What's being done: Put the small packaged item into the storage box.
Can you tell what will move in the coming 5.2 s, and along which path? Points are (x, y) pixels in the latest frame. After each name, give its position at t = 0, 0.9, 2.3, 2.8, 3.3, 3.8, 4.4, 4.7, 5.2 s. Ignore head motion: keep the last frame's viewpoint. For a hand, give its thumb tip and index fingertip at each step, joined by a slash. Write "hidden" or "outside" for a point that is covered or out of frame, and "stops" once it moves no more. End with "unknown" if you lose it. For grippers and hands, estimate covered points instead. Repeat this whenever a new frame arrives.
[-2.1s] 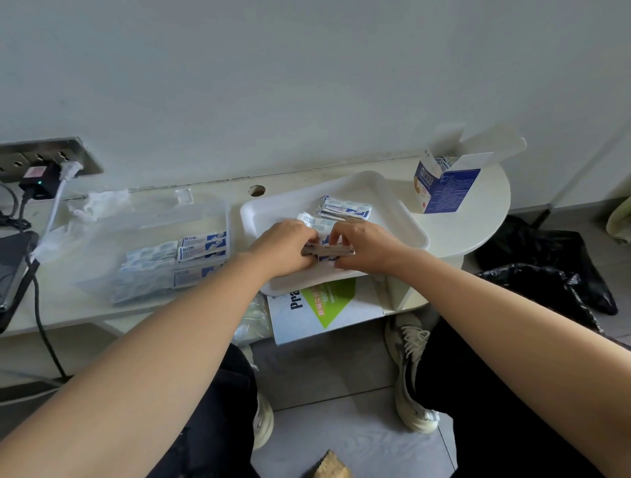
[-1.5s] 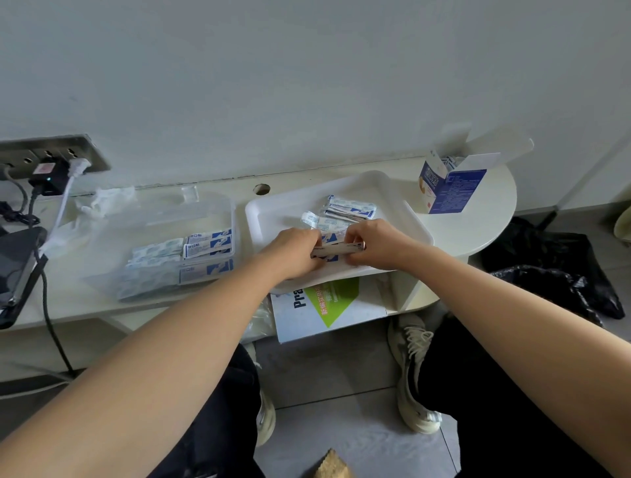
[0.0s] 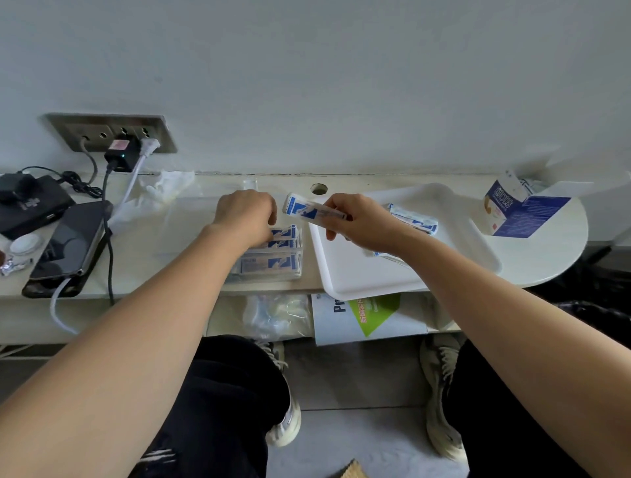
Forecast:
stack of blue-and-white bandages: (314, 211) (300, 215) (275, 230) (276, 231) (266, 231) stops
stack of pale patterned bandages: hidden hidden hidden hidden hidden hidden (384, 232) (392, 236) (397, 241)
left hand: (273, 228)/(274, 216) (283, 186)/(295, 196) (272, 240)/(272, 235) (277, 243)/(272, 238) (376, 205)/(377, 208) (386, 225)/(384, 216) (370, 232)/(368, 220) (378, 231)/(377, 225) (384, 238)/(381, 227)
right hand: (321, 215)/(321, 221) (309, 218)/(310, 224) (303, 226)/(296, 214) (304, 227)/(297, 214) (413, 224)/(415, 207) (418, 213)/(416, 212) (421, 209)/(424, 214) (412, 237)/(412, 243) (415, 249)/(411, 249)

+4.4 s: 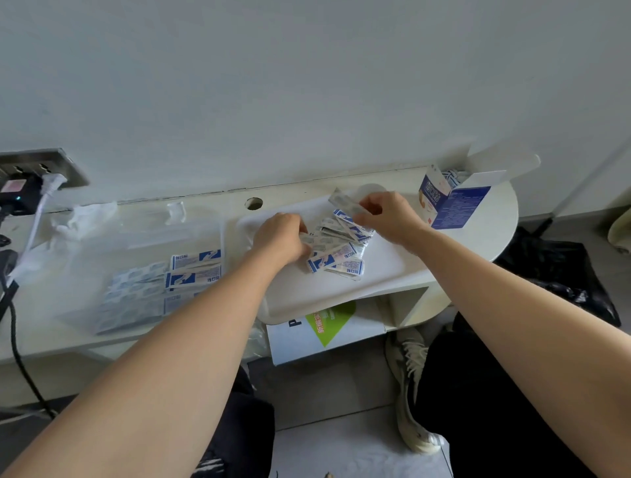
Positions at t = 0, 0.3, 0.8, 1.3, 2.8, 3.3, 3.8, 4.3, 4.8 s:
stack of pale patterned bandages: (321, 241) (328, 245) (334, 250) (336, 250) (346, 248) (346, 254) (354, 251) (343, 243) (342, 245)
left hand: (306, 243)/(304, 231) (314, 242)/(313, 235) (322, 248)/(318, 237) (321, 255)/(323, 247) (329, 245)/(325, 231) (333, 240)/(332, 233) (356, 262)/(354, 239) (329, 250)/(331, 238) (338, 253)/(337, 234)
right hand: (352, 214)/(357, 219) (347, 244)/(349, 249) (351, 256)/(349, 256) (353, 250)/(344, 234) (368, 256)/(368, 250) (366, 256)/(362, 249) (366, 254)/(362, 244) (362, 247)/(365, 242) (353, 244)/(355, 244)

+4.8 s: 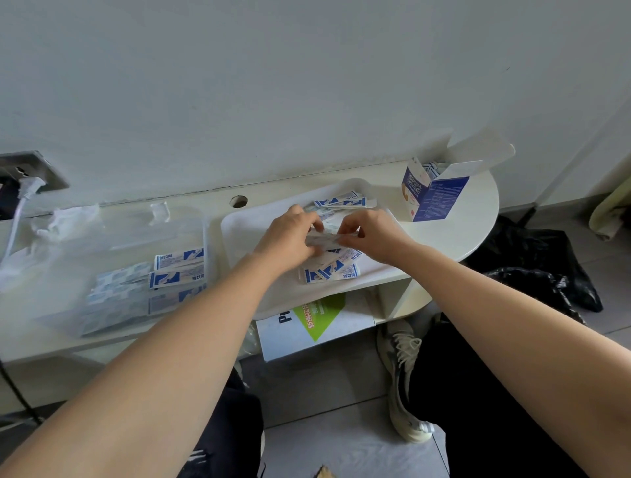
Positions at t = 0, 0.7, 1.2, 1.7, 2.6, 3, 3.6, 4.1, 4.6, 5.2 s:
stack of pale patterned bandages: (326, 239) (332, 234) (309, 219) (220, 206) (94, 272) (97, 298) (127, 294) (119, 292) stops
left hand: (323, 248)/(321, 229) (318, 234)/(322, 223) (287, 215)/(295, 211) (192, 200)/(207, 202) (56, 273)/(59, 267) (58, 269)/(54, 259) (109, 289)/(123, 273) (114, 275)/(118, 260) (281, 248)/(285, 238) (298, 250)/(307, 243)
right hand: (338, 238)/(340, 238) (343, 242)/(341, 239) (313, 221)/(315, 227) (240, 203)/(232, 200) (139, 259)/(130, 251) (143, 279)/(138, 279) (152, 282)/(153, 276) (128, 253)/(114, 255) (320, 250)/(311, 247) (328, 261)/(329, 249)

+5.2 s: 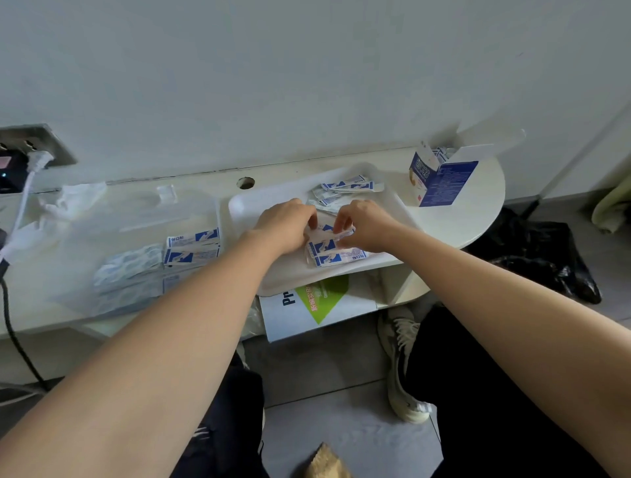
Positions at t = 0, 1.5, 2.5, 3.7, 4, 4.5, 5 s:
stack of blue-and-white bandages: (331, 246) (335, 257) (342, 234) (339, 221) (325, 214) (316, 219) (319, 215)
left hand: (305, 230)/(314, 224) (280, 214)/(287, 211) (317, 259)/(321, 242) (325, 218)/(317, 216) (304, 209)/(307, 196) (254, 190)/(260, 186) (288, 205)/(292, 200)
right hand: (335, 242)/(336, 230) (346, 255)/(341, 243) (352, 238)/(360, 233) (346, 233)/(354, 230) (331, 220)/(343, 213) (317, 223)/(325, 214) (324, 223)/(335, 217)

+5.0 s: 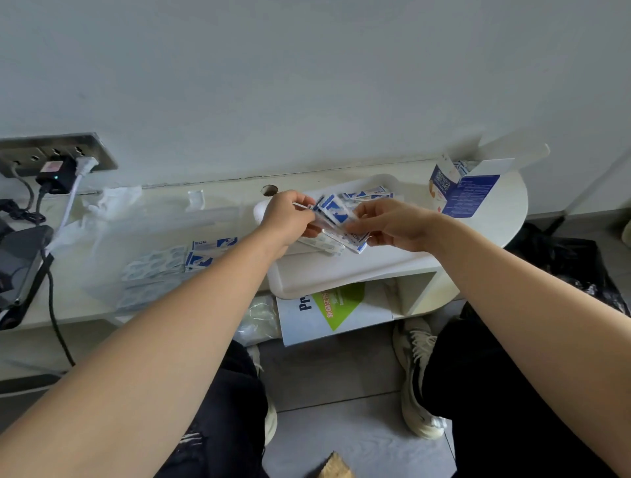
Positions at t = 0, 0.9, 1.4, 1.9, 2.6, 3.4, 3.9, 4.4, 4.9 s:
stack of blue-and-white bandages: (339, 223) (341, 236) (340, 235) (340, 231) (366, 242) (372, 238) (371, 225) (260, 202) (243, 208)
left hand: (310, 212)/(314, 208) (316, 246)/(318, 235) (314, 241)/(317, 231) (312, 240)/(314, 229) (346, 239)/(352, 232) (355, 236)/(363, 234) (353, 224)/(355, 224) (220, 205)/(229, 196) (221, 263)/(222, 249)
right hand: (345, 231)/(355, 226) (349, 250)/(357, 228) (350, 251)/(357, 229) (351, 242)/(354, 230) (379, 248)/(380, 237) (378, 223)/(380, 231) (379, 229)/(379, 233) (283, 195)/(280, 196) (267, 205)/(265, 204)

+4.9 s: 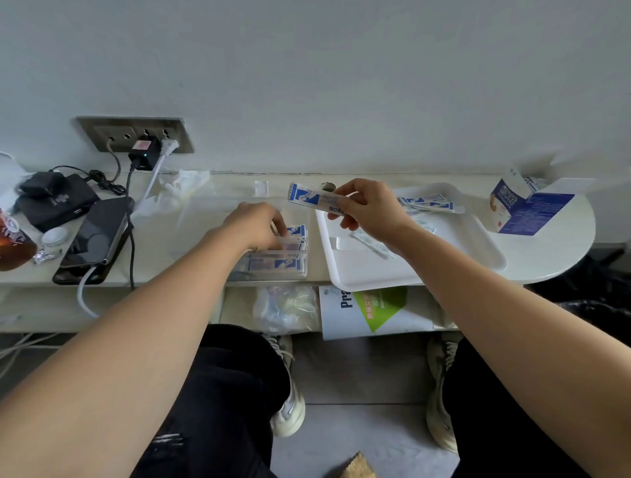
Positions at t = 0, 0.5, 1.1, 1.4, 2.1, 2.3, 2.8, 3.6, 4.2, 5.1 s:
stack of blue-and-white bandages: (317, 199) (304, 200) (277, 211) (277, 221) (280, 231) stops
small bunch of blue-and-white bandages: (430, 204) (430, 204) (430, 204) (430, 204) (430, 204) (430, 204) (430, 204) (413, 222) (420, 223) (410, 210)
left hand: (284, 250)/(285, 236) (279, 217)/(273, 223) (263, 213)/(258, 216) (260, 217)/(255, 219) (283, 231)/(258, 232) (275, 201)/(266, 203) (392, 229)/(394, 212) (383, 235)/(380, 227) (392, 229)/(394, 227) (405, 216)/(398, 215)
right hand: (339, 199)/(335, 198) (327, 200)/(323, 200) (313, 200)/(311, 198) (313, 212)/(311, 203) (311, 219)/(311, 203) (321, 218)/(317, 206) (437, 208)/(429, 184) (415, 227)/(416, 203) (433, 225)/(438, 228) (423, 201)/(426, 206)

